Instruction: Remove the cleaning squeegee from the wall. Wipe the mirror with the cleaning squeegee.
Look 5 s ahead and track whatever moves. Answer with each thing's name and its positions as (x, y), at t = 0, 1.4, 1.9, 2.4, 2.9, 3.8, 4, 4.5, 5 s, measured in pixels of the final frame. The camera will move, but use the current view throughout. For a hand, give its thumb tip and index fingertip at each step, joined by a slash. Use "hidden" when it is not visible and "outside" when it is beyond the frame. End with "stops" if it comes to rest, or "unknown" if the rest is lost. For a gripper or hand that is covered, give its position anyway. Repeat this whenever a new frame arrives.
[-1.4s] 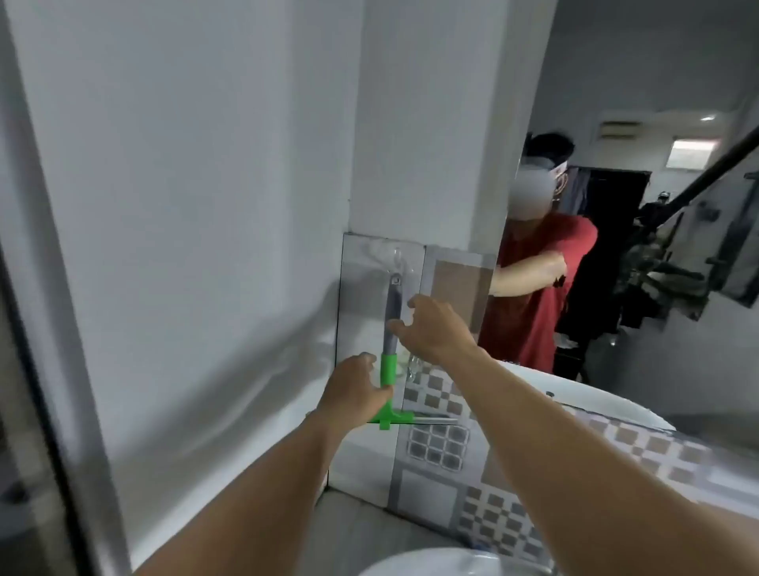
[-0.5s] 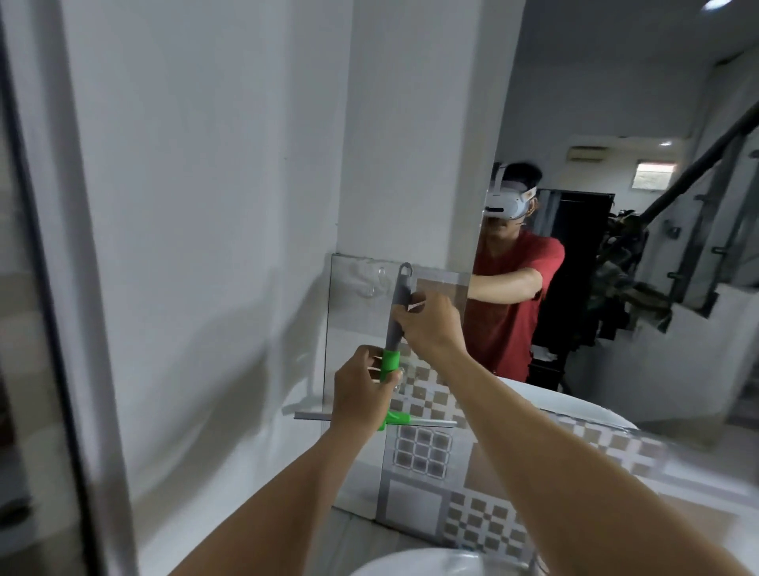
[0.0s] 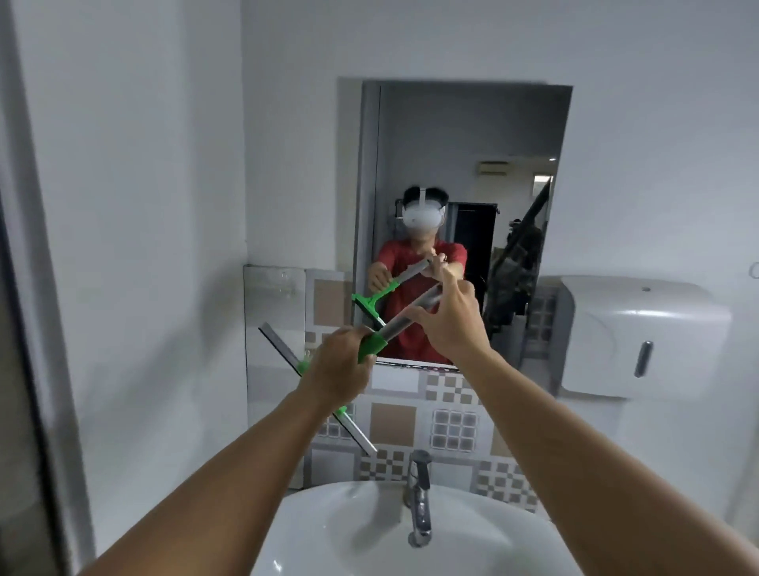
green and grey squeegee: (368, 347) (391, 158) (392, 155) (456, 153) (509, 160) (481, 226) (452, 232) (408, 225) (428, 231)
left hand: (373, 351)/(375, 343) (391, 291)/(401, 249) (388, 287)/(402, 248) (388, 295)/(402, 253) (387, 302)/(400, 258) (377, 302)/(388, 267) (376, 309)/(386, 269) (371, 310)/(377, 272) (371, 306)/(375, 274)
right hand: (406, 307)/(441, 270) (437, 173)/(409, 140) (440, 160)/(412, 133) (499, 171)/(479, 139) (551, 195)/(541, 157) (459, 266)/(491, 235) (426, 259)/(462, 238) (399, 265)/(420, 236) (469, 274)/(448, 230)

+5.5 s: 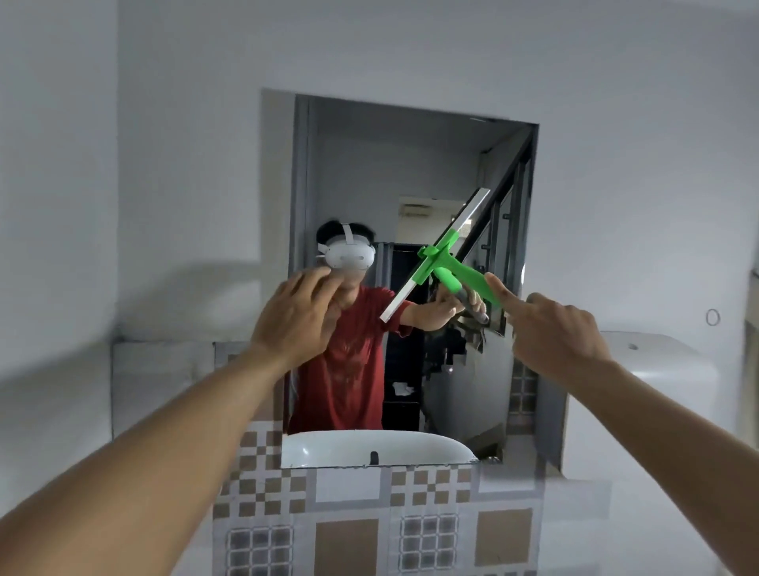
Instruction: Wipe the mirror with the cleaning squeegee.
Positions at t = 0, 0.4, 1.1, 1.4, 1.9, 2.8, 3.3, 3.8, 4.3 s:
green and grey squeegee: (466, 274) (488, 322) (405, 356) (352, 350) (374, 381) (466, 411) (446, 449) (406, 481) (348, 463)
left hand: (337, 311)/(337, 276) (341, 252)/(359, 207) (344, 256)/(357, 206) (343, 256)/(358, 205) (343, 257)/(354, 208) (341, 311)/(349, 264) (333, 315)/(343, 267) (334, 315)/(344, 266) (328, 317)/(329, 281)
right hand: (522, 319)/(493, 262) (511, 385)/(511, 326) (367, 395)/(417, 367) (334, 417)/(367, 368) (429, 428)/(400, 376) (484, 481)/(491, 420) (426, 517)/(460, 461) (362, 529)/(401, 491) (304, 527)/(353, 483)

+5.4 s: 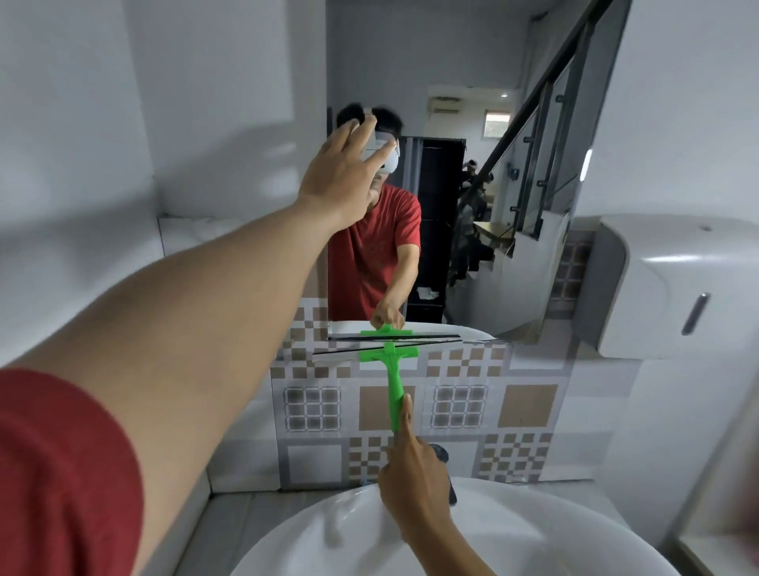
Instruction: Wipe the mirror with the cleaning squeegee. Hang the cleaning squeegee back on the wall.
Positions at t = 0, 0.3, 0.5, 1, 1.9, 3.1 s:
green and grey squeegee: (394, 382) (422, 384) (453, 402) (549, 416) (367, 448) (238, 357)
left hand: (369, 190)/(371, 158) (390, 223)/(400, 175) (435, 310)/(447, 284) (543, 427)/(540, 421) (372, 391)/(370, 366) (237, 310)/(224, 276)
right hand: (401, 457)/(417, 390) (442, 446)/(450, 415) (504, 438)/(503, 418) (611, 392)/(606, 399) (383, 317)/(399, 253) (236, 283)/(226, 254)

